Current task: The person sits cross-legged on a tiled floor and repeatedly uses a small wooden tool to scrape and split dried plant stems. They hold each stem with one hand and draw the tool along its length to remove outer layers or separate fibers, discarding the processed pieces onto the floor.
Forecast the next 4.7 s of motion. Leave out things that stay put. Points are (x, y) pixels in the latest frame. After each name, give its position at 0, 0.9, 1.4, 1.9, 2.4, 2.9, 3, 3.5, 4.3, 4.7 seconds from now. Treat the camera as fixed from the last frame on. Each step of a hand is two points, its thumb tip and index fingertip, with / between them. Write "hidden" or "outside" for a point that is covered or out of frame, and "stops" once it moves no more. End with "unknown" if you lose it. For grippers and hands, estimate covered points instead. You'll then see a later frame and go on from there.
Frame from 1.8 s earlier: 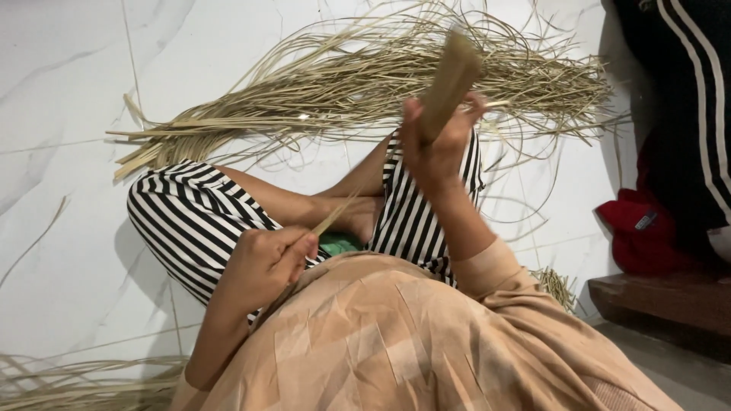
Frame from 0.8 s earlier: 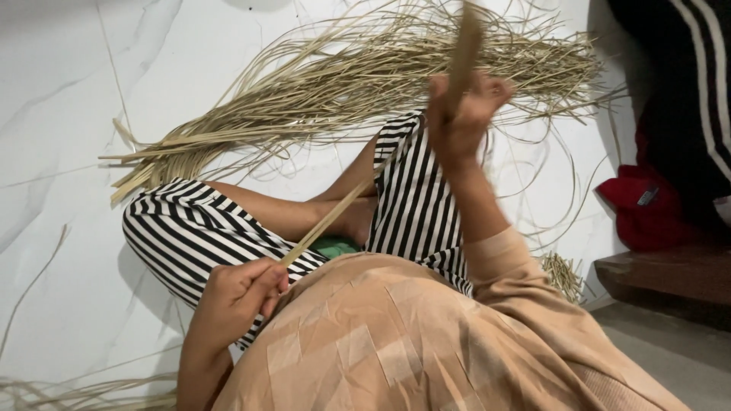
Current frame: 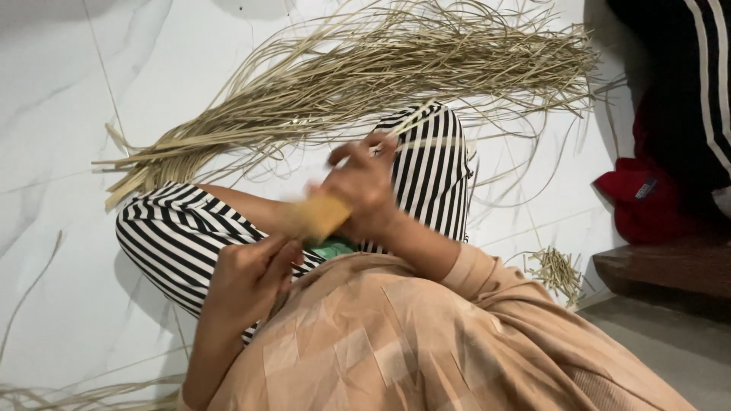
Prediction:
flat bamboo scraping tool: (320, 216) (371, 168) (273, 190) (341, 102) (317, 188) (403, 55) (426, 40) (274, 233) (451, 31) (286, 227)
thin dried stem strips: (405, 128) (426, 137) (412, 160) (328, 197) (394, 128) (336, 201) (345, 193) (346, 197) (349, 204) (340, 211)
left hand: (297, 250)/(281, 278) (301, 214)/(310, 189) (292, 217)/(293, 214) (307, 231)/(306, 259) (321, 224)/(314, 235) (293, 254)/(297, 280) (283, 262)/(287, 290) (302, 237)/(300, 218) (275, 287)/(277, 315) (311, 236)/(300, 233)
right hand: (311, 197)/(326, 201) (324, 174)/(332, 157) (290, 202)/(309, 204) (354, 123)/(362, 140) (312, 195)/(323, 191) (402, 86)/(406, 101) (434, 66)/(432, 74) (291, 207)/(308, 212) (436, 55)/(439, 80) (296, 213)/(309, 212)

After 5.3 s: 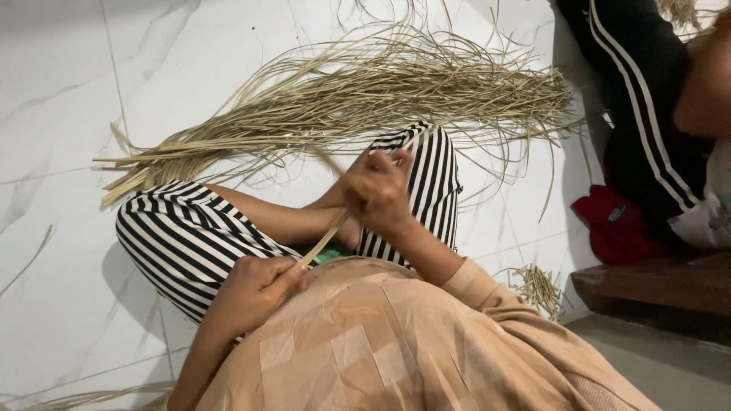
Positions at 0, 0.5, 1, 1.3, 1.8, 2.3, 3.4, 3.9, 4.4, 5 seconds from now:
flat bamboo scraping tool: (340, 172) (518, 76) (331, 187) (448, 103) (442, 102) (342, 181) (339, 189) (436, 73) (344, 163) (484, 72)
thin dried stem strips: (326, 237) (319, 228) (418, 160) (358, 218) (329, 215) (323, 234) (324, 234) (304, 217) (307, 236) (564, 111)
left hand: (302, 268)/(298, 294) (277, 278)/(276, 297) (328, 241)/(309, 260) (299, 266)/(288, 293) (286, 264)/(280, 287) (302, 261)/(293, 287) (307, 259)/(289, 283) (260, 268)/(254, 296) (277, 270)/(269, 298) (171, 268)/(174, 283)
right hand: (350, 180)/(356, 192) (488, 120)/(485, 129) (336, 195)/(332, 201) (437, 122)/(439, 149) (434, 125)/(436, 148) (358, 199)/(341, 171) (339, 189)/(345, 193) (424, 115)/(423, 132) (348, 166)/(355, 186) (483, 85)/(480, 115)

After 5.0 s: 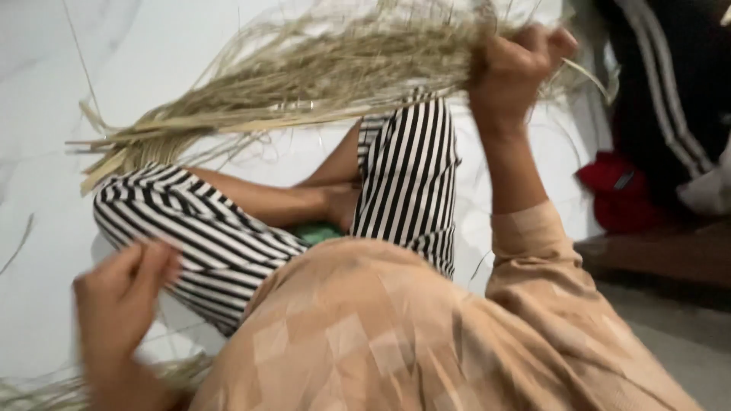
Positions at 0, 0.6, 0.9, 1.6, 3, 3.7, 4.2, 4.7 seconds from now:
flat bamboo scraping tool: (484, 29) (338, 99) (394, 37) (261, 215) (313, 148) (386, 48) (265, 210) (360, 68)
thin dried stem strips: (574, 69) (350, 154) (334, 169) (166, 297) (279, 206) (315, 192) (174, 287) (313, 191)
left hand: (158, 262)/(164, 277) (348, 173)/(351, 182) (279, 230)/(288, 231) (272, 223)/(266, 231) (259, 229)/(261, 246) (255, 255)/(262, 278) (278, 228)/(267, 247) (273, 252)/(277, 274)
right hand: (484, 44)/(481, 79) (357, 94)/(373, 121) (396, 74)/(398, 94) (262, 200)/(277, 201) (307, 159)/(319, 161) (380, 71)/(390, 94) (263, 206)/(282, 207) (350, 86)/(359, 103)

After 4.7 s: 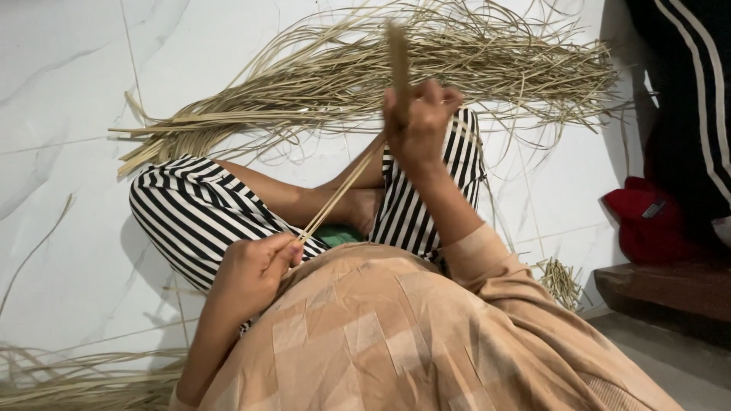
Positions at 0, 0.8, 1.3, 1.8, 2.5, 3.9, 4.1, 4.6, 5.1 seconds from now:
flat bamboo scraping tool: (400, 74) (378, 148) (359, 137) (389, 134) (268, 252) (445, 85) (488, 53) (466, 29) (399, 146)
thin dried stem strips: (340, 191) (328, 212) (322, 205) (323, 215) (432, 158) (334, 204) (343, 197) (257, 208) (312, 210)
left hand: (295, 247)/(296, 268) (289, 252)/(290, 277) (291, 234)/(286, 256) (271, 255)/(272, 281) (284, 240)/(294, 233) (264, 262)/(257, 289) (249, 273)/(247, 299) (212, 272)/(211, 286) (262, 250)/(265, 267)
right hand: (388, 91)/(394, 108) (369, 132)/(375, 150) (339, 146)/(353, 151) (368, 136)/(377, 144) (292, 221)/(287, 220) (413, 102)/(414, 108) (453, 74)/(448, 95) (452, 75)/(445, 88) (398, 152)/(413, 117)

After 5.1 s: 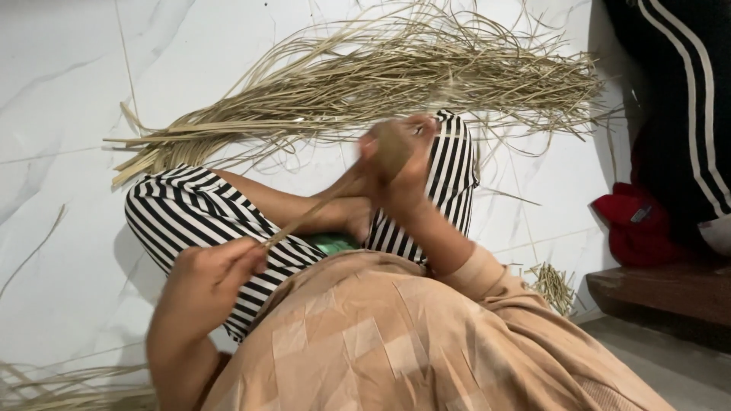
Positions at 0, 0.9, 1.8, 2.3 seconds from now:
flat bamboo scraping tool: (392, 152) (279, 228) (349, 130) (481, 37)
thin dried stem strips: (308, 215) (416, 138) (315, 216) (323, 214)
left hand: (259, 254)/(262, 272) (289, 245)/(281, 243) (283, 261)/(281, 278) (235, 290)/(242, 307)
right hand: (392, 158)/(405, 124) (288, 221)/(286, 210) (327, 143)/(341, 118) (467, 44)/(460, 74)

